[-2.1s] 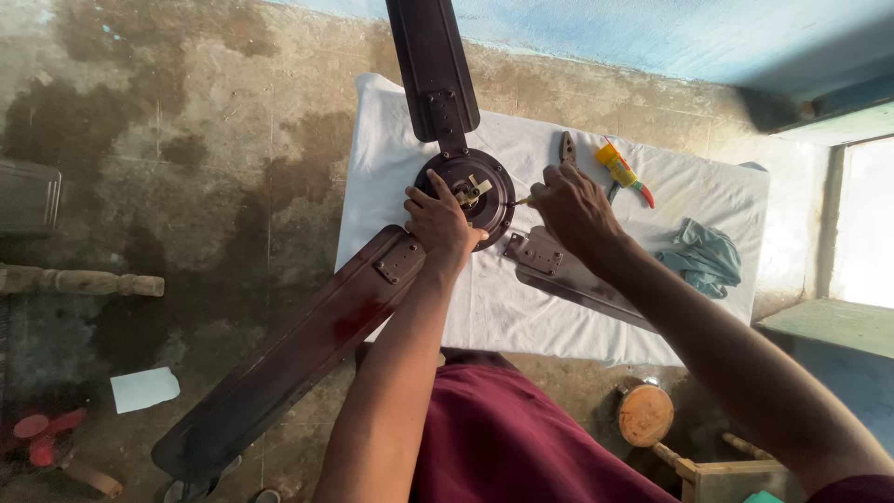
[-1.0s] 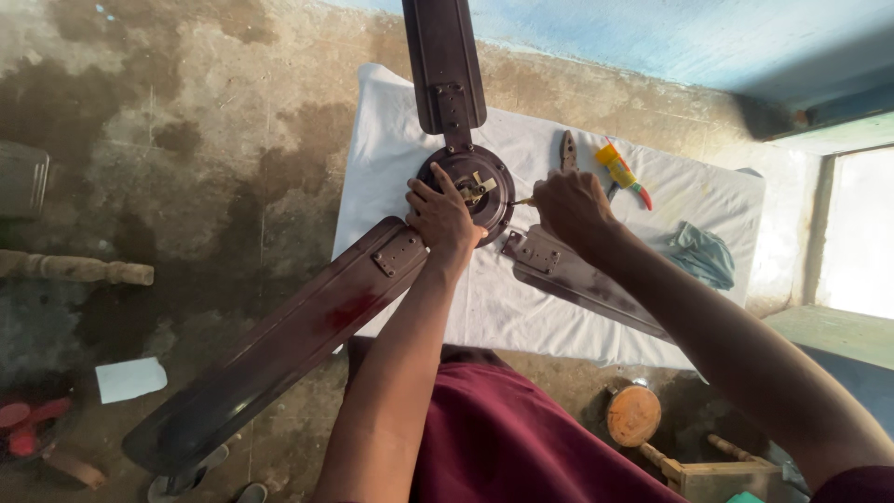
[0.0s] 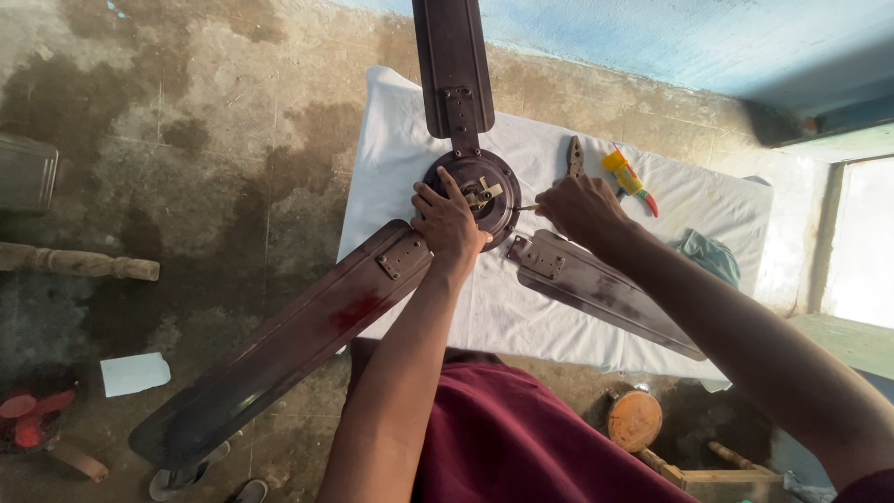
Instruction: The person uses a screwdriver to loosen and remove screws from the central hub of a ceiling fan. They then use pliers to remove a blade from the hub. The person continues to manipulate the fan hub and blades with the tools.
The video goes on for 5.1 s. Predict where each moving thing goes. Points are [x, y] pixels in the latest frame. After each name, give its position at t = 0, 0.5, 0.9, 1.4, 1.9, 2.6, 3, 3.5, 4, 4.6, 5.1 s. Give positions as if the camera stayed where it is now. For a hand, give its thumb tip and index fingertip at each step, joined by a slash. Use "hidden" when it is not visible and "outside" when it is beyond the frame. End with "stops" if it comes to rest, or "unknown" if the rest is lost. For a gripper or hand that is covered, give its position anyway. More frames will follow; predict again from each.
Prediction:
green-handled screwdriver: [536, 207] [537, 211] [538, 214] [544, 218] [548, 230] [533, 226] stops
right hand: [537, 212]/[549, 210] [541, 217]/[551, 216] [536, 218]/[550, 218] [546, 209]/[553, 214] [547, 237]/[554, 226] [539, 230]/[537, 224] [534, 243]/[551, 221] [536, 230]/[557, 226] [536, 231]/[539, 224] [539, 229]/[534, 223] [540, 227]/[541, 229]

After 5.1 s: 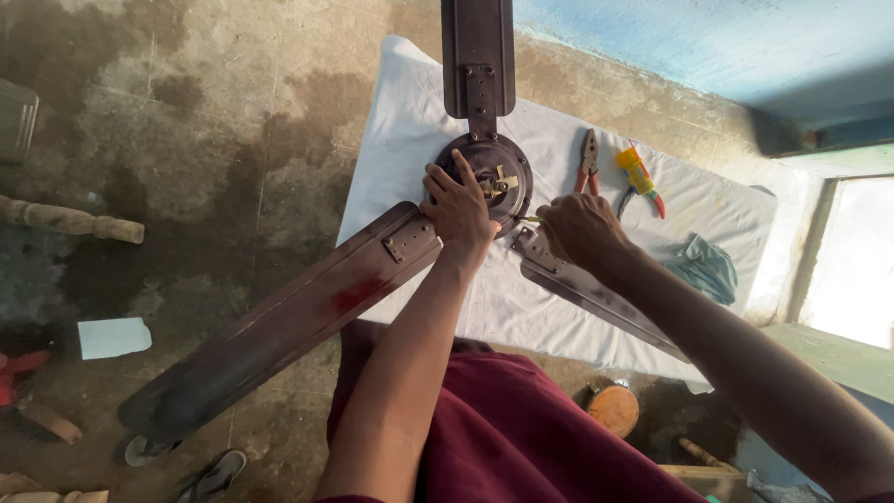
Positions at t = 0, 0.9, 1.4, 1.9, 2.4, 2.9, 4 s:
dark brown ceiling fan (hub with two blades): [483, 186] [484, 186] [482, 184] [484, 180] [488, 187] [484, 195] [462, 193]
green-handled screwdriver: [539, 219] [535, 225] [531, 226] [537, 225] [549, 234] [539, 264] [558, 287]
left hand: [496, 228]/[452, 150] [492, 228]/[454, 148] [489, 222]/[456, 144] [494, 225]/[459, 146] [496, 229]/[462, 146] [484, 237]/[462, 148] [439, 174]/[400, 184]
right hand: [550, 224]/[551, 226] [549, 229]/[539, 227] [543, 231]/[537, 230] [538, 227]/[537, 225] [550, 239]/[551, 233] [535, 272]/[531, 255] [557, 296]/[564, 284]

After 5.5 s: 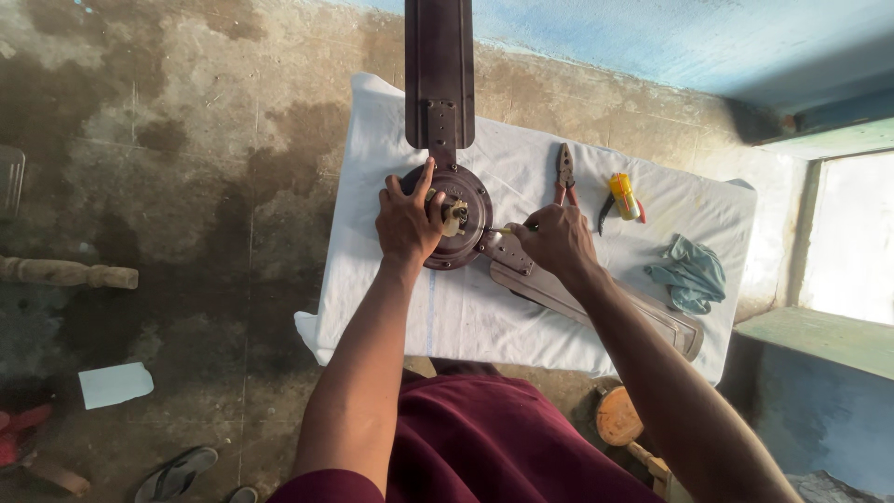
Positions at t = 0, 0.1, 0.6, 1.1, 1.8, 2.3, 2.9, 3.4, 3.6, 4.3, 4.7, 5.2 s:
green-handled screwdriver: [517, 229] [517, 228] [515, 226] [516, 231] [505, 230] [504, 231] [501, 231] [504, 231] [505, 229] [497, 229] [504, 236] [515, 234]
right hand: [513, 227]/[525, 225] [514, 227]/[526, 225] [510, 224]/[526, 231] [509, 231]/[515, 232] [507, 236]/[508, 237] [510, 234]/[509, 238] [512, 231]/[509, 237] [514, 234]/[507, 235] [512, 231]/[505, 232] [511, 239]/[510, 244] [522, 241]/[511, 231] [521, 228]/[516, 235]

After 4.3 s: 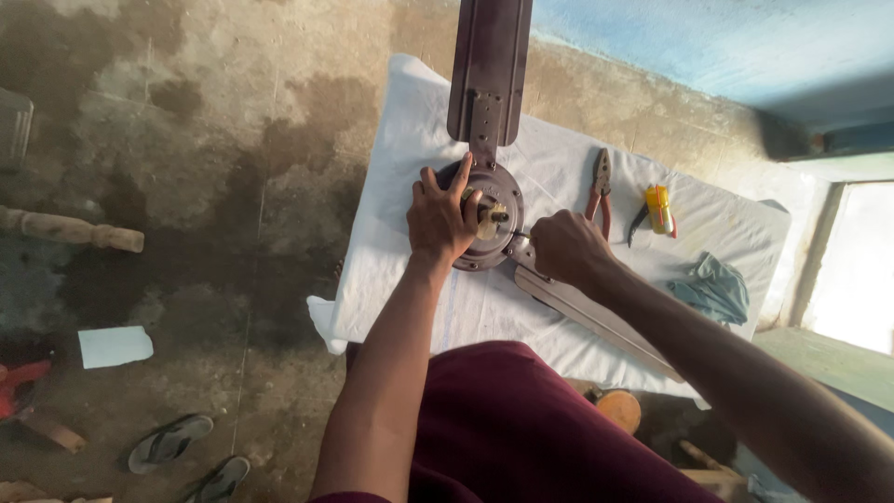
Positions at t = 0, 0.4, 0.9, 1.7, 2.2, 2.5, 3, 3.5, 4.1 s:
left hand: [476, 194]/[468, 156] [477, 193]/[471, 153] [476, 195]/[469, 157] [476, 197]/[468, 159] [476, 196]/[469, 157] [477, 196]/[471, 155] [477, 195]/[467, 157] [476, 207]/[424, 171] [477, 231]/[429, 204]
right hand: [546, 248]/[544, 253] [557, 251]/[546, 239] [554, 236]/[546, 241] [539, 243]/[522, 237] [547, 240]/[539, 241] [551, 261]/[543, 248] [542, 236]/[560, 245] [542, 243]/[550, 250] [544, 235]/[565, 242]

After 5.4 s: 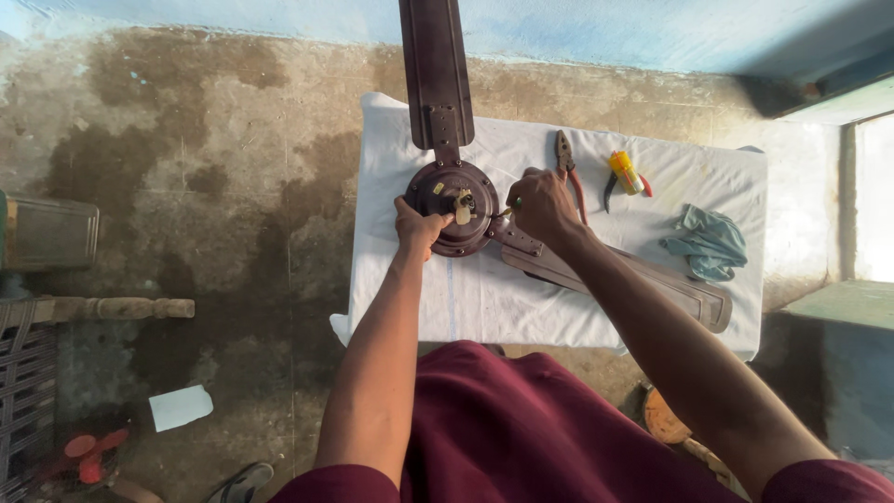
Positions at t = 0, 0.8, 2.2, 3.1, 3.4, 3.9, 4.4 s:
right hand: [515, 207]/[511, 207] [505, 206]/[519, 206] [493, 210]/[520, 205] [513, 203]/[516, 199] [496, 193]/[526, 202] [505, 197]/[526, 201] [503, 200]/[525, 204]

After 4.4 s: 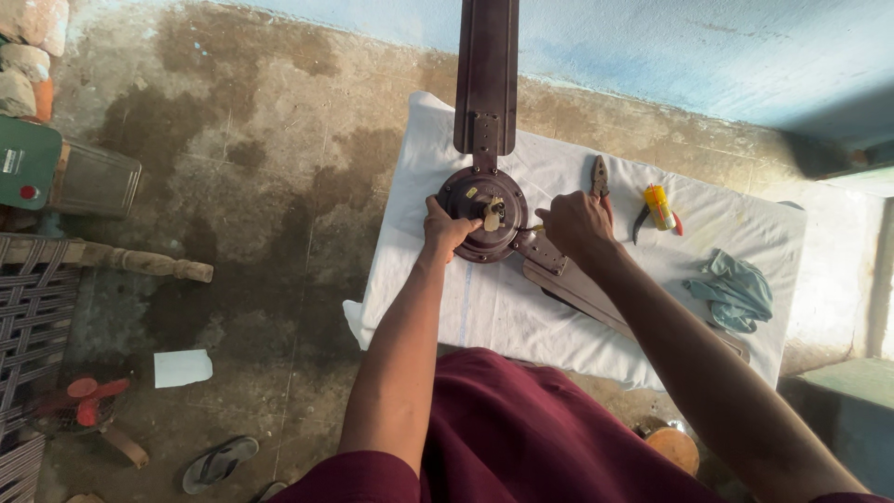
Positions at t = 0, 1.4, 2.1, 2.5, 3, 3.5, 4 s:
green-handled screwdriver: [541, 226] [537, 238] [530, 250] stops
right hand: [537, 215]/[558, 223] [530, 236]/[537, 243] [543, 255]/[539, 265] [531, 251]/[541, 259] [534, 249]/[547, 250] [538, 240]/[546, 243] [532, 239]/[549, 243]

